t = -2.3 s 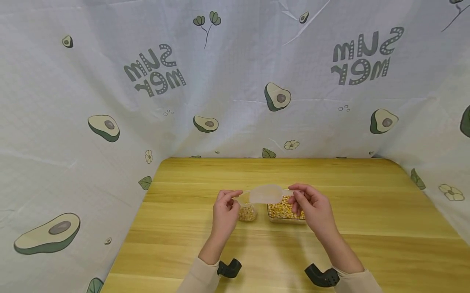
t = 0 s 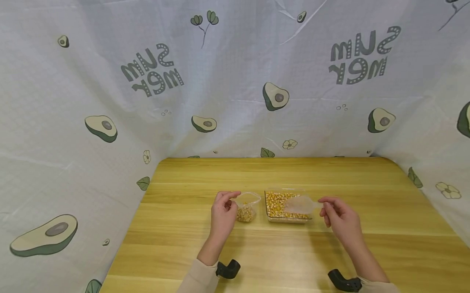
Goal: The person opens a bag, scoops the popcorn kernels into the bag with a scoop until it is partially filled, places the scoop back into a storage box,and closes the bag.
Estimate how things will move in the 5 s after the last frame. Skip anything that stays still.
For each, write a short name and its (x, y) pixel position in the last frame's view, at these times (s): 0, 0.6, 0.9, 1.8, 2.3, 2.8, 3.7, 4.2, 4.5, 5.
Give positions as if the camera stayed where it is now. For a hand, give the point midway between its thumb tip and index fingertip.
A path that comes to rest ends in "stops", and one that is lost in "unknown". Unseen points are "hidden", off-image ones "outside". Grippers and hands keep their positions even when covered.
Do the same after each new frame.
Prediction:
translucent plastic scoop: (303, 205) (297, 206) (295, 206) (292, 206) (294, 204) (295, 199) (269, 194) (263, 194) stops
right hand: (332, 203) (325, 205) (323, 205) (324, 206) (327, 205) (329, 200) (305, 192) (298, 188) stops

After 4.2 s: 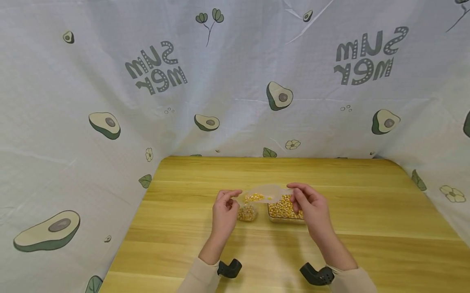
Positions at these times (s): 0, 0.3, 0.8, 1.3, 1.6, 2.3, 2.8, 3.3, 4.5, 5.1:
translucent plastic scoop: (266, 194) (264, 194) (266, 193) (268, 193) (269, 194) (297, 199) (311, 205) (311, 208) (297, 210) (296, 210)
right hand: (301, 189) (299, 188) (299, 188) (304, 191) (306, 191) (333, 201) (346, 204) (344, 202) (324, 207) (323, 207)

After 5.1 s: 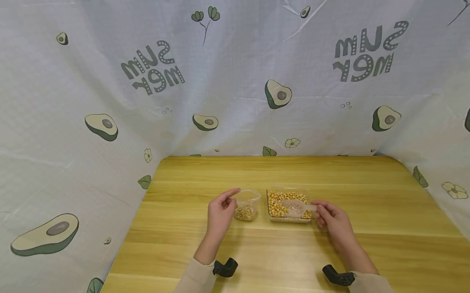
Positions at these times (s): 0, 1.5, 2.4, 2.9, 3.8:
translucent plastic scoop: (296, 209) (297, 203) (290, 195) (275, 192) (263, 192)
right hand: (323, 206) (332, 203) (327, 194) (312, 190) (299, 186)

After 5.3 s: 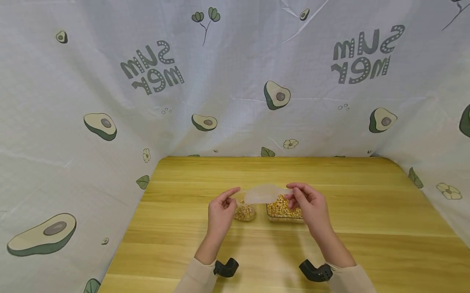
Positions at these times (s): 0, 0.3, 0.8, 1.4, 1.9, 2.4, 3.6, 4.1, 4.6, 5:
translucent plastic scoop: (264, 194) (270, 193) (278, 194) (300, 199) (304, 203) (300, 205) (294, 208) stops
right hand: (300, 188) (307, 189) (314, 195) (334, 198) (337, 200) (329, 202) (321, 206) (322, 206) stops

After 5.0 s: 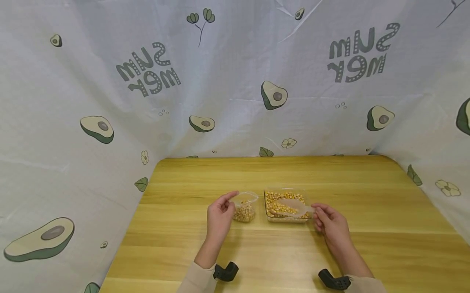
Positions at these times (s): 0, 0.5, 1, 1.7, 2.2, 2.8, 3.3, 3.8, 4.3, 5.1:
translucent plastic scoop: (292, 208) (292, 209) (295, 202) (291, 198) (278, 195) (266, 193) (263, 194) (259, 194) (260, 193) (270, 192)
right hand: (323, 208) (326, 207) (329, 202) (327, 197) (313, 192) (301, 189) (296, 187) (294, 186) (293, 186) (307, 188)

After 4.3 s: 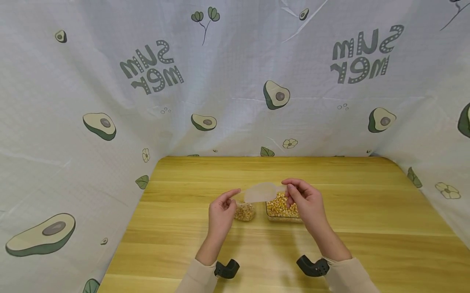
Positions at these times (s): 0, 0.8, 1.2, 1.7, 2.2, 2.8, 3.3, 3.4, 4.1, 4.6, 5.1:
translucent plastic scoop: (261, 192) (272, 191) (294, 195) (304, 202) (308, 202) (299, 204) (293, 206) (293, 206) (292, 205) (292, 205) (295, 204)
right hand: (295, 186) (309, 188) (330, 194) (338, 201) (339, 198) (328, 202) (322, 204) (322, 203) (322, 205) (322, 205) (326, 204)

